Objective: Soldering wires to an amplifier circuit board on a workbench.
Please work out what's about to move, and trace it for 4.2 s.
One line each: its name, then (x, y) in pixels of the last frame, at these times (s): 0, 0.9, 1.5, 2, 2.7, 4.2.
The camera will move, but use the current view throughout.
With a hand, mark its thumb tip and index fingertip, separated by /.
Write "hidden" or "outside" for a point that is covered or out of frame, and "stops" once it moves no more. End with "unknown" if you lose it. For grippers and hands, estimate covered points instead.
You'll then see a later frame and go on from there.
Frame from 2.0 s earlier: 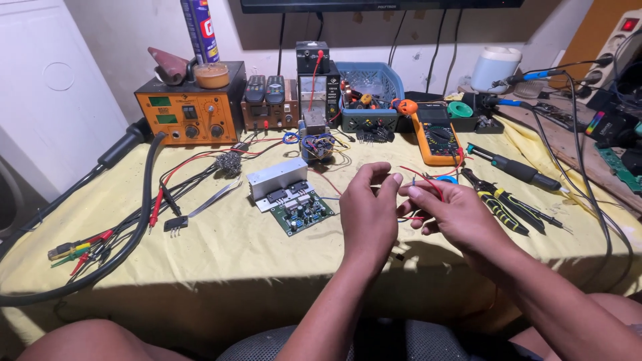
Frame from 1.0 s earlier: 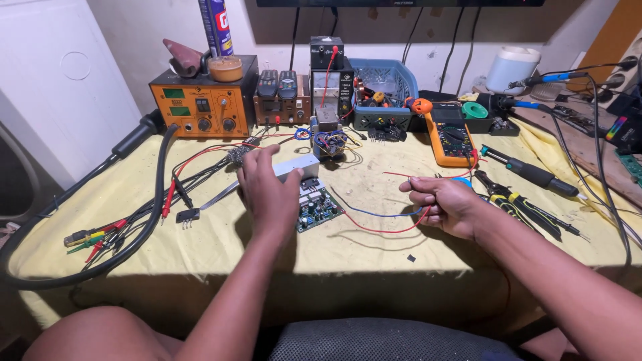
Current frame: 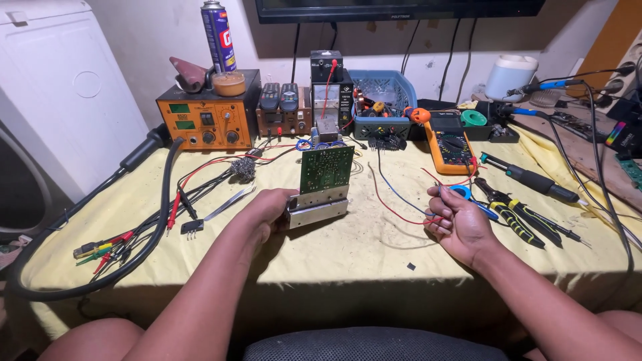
green amplifier circuit board with aluminium heatsink: (323, 187) (310, 175) (313, 177) (320, 190) (318, 209) (313, 212)
bunch of red and blue wires: (419, 208) (417, 211) (417, 212) (422, 196) (400, 196) (398, 194)
left hand: (303, 194)/(295, 204) (291, 200)/(296, 207) (296, 195)/(295, 205) (297, 178)/(291, 173) (295, 189)/(289, 176) (294, 193)/(282, 186)
right hand: (441, 188)/(431, 190) (438, 187)/(428, 190) (440, 187)/(429, 190) (456, 182)/(433, 180) (427, 184)/(414, 179) (400, 227)/(396, 211)

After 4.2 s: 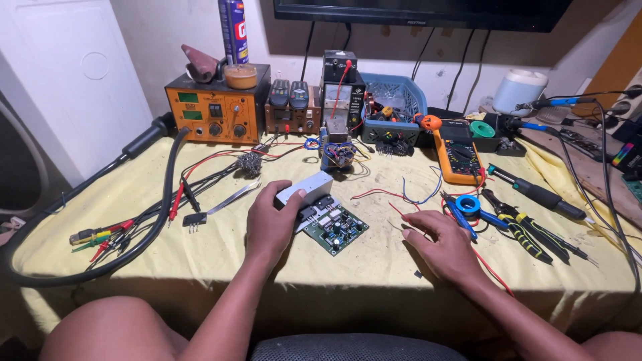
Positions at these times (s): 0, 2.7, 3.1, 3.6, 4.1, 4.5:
green amplifier circuit board with aluminium heatsink: (321, 212) (300, 202) stops
bunch of red and blue wires: (409, 199) (389, 214) stops
thin black wire: hidden hidden (432, 182) (404, 191) (385, 182) (383, 232)
left hand: (303, 190)/(290, 183) (335, 179)/(333, 168) (388, 185)/(391, 183) (363, 160)/(383, 177) (378, 184)/(386, 189) (384, 194)/(389, 204)

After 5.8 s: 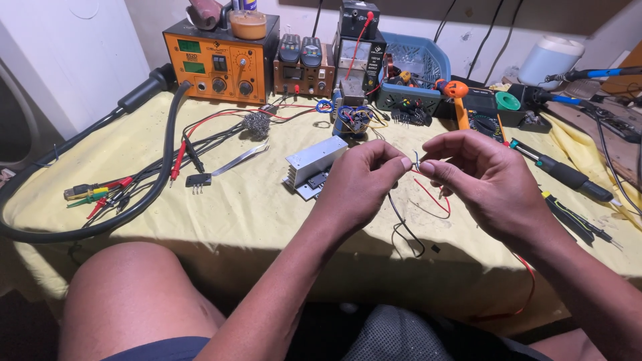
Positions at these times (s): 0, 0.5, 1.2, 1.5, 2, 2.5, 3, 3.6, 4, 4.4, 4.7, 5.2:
thin black wire: (398, 215) (397, 219) (391, 220) (397, 220) (401, 217) (397, 223) (409, 232) (411, 238) (409, 239) (399, 237) (400, 243) (402, 245)
left hand: (408, 159)/(404, 176) (408, 159)/(406, 175) (405, 152)/(404, 161) (407, 154)/(405, 169) (404, 153)/(402, 168) (409, 158)/(409, 172) (413, 168)/(412, 182) (409, 176)/(410, 183) (411, 179)/(412, 183) (397, 179)/(401, 184) (402, 182)/(406, 189) (405, 184)/(406, 191)
right hand: (425, 167)/(422, 152) (422, 165)/(419, 168) (418, 161)/(418, 164) (419, 163)/(418, 171) (430, 160)/(421, 158) (421, 167)/(419, 166) (426, 172)/(423, 172) (421, 181)/(417, 177) (425, 178)/(420, 175) (421, 186)/(413, 174) (419, 183)/(414, 179) (422, 187)/(415, 185)

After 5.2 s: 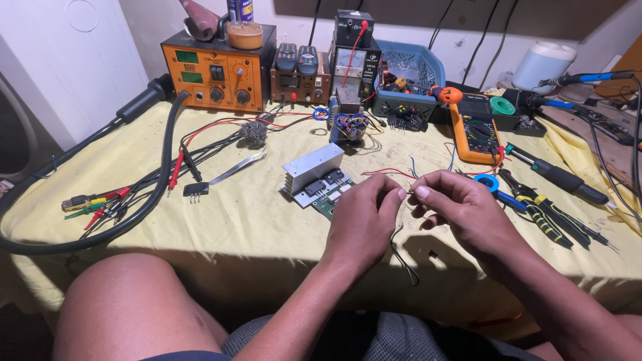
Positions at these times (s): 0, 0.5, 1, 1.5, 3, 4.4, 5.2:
thin black wire: (397, 251) (400, 254) (405, 255) (426, 241) (431, 236) (426, 212) (428, 217)
blue-handled soldering iron: (584, 78) (584, 78) (584, 78) (584, 78) (617, 57) (510, 233) (515, 231)
left hand: (399, 190)/(400, 198) (408, 196)/(411, 199) (408, 199)/(407, 201) (415, 192)/(414, 202) (407, 193)/(406, 208) (401, 202)/(405, 211) (398, 201)/(401, 208)
right hand: (416, 193)/(410, 191) (418, 196)/(414, 193) (418, 200)/(414, 199) (482, 160)/(470, 159) (633, 65)/(619, 67) (471, 219)/(465, 205) (477, 222)/(471, 204)

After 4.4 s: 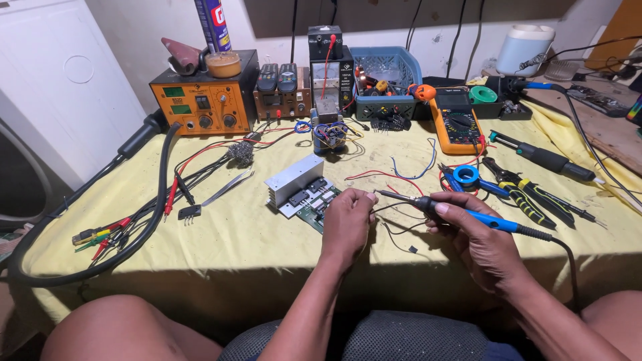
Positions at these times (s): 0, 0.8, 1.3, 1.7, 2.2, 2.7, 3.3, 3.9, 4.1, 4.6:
thin black wire: (396, 206) (399, 210) (400, 218) (399, 217) (398, 217) (400, 220) (399, 219) (399, 219) (398, 228) (305, 185)
blue-handled soldering iron: (469, 216) (472, 213) (471, 215) (470, 215) (470, 215) (470, 214) (471, 215) (473, 212) (473, 208) (366, 181)
left hand: (372, 199)/(378, 206) (370, 198)/(374, 204) (372, 200)/(375, 206) (370, 200)/(374, 206) (370, 199)/(374, 204) (369, 199)/(373, 204) (371, 200)/(375, 207) (372, 201)/(374, 206) (368, 198)/(369, 201) (272, 178)/(276, 184)
right hand: (437, 207)/(433, 195) (442, 209)/(437, 193) (441, 211)/(435, 194) (438, 212)/(434, 195) (439, 212)/(434, 195) (441, 210)/(435, 194) (446, 207)/(438, 194) (451, 204)/(443, 192) (450, 197)/(440, 186) (344, 179)/(344, 161)

